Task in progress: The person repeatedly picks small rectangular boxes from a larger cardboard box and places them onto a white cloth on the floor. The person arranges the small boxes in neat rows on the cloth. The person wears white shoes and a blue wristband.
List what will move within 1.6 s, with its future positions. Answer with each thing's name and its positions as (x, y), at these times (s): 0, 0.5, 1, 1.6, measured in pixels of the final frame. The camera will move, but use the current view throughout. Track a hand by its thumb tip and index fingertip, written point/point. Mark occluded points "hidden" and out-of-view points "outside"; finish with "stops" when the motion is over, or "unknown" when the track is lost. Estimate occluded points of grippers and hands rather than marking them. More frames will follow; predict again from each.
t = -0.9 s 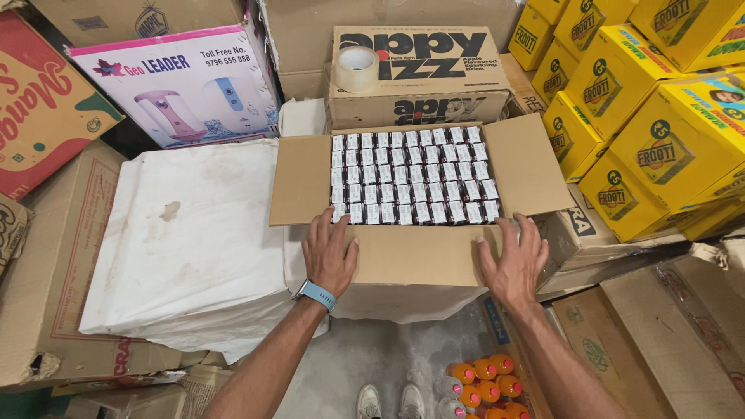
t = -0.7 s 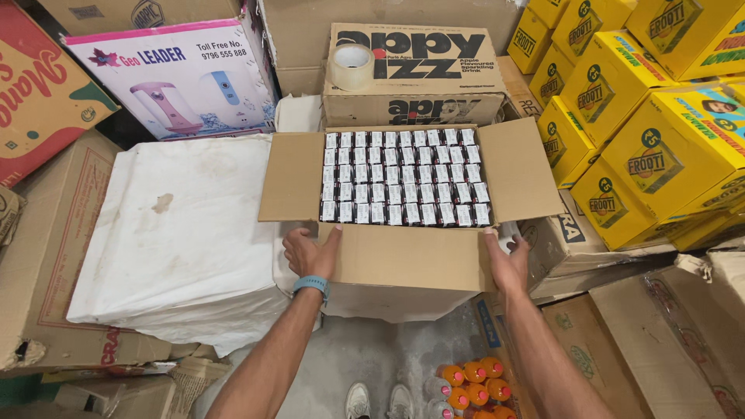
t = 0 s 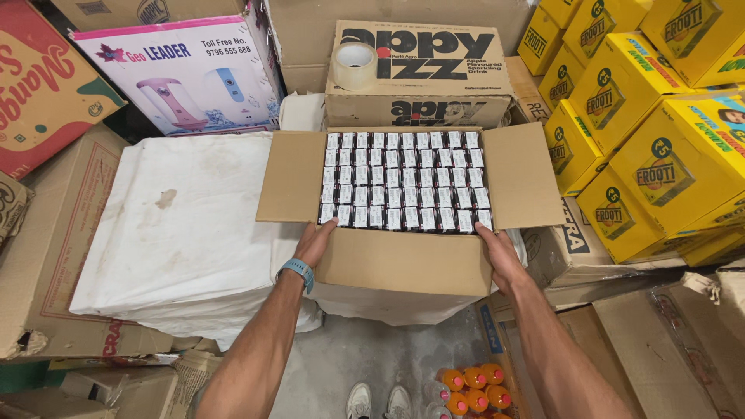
open cardboard box of small cartons: (405, 186) (403, 199) stops
left hand: (340, 219)/(321, 227) (334, 239)/(322, 250) (333, 236)/(313, 245) (395, 237)/(399, 213)
right hand: (477, 225)/(482, 238) (484, 241)/(489, 252) (481, 242)/(487, 253) (516, 226)/(517, 218)

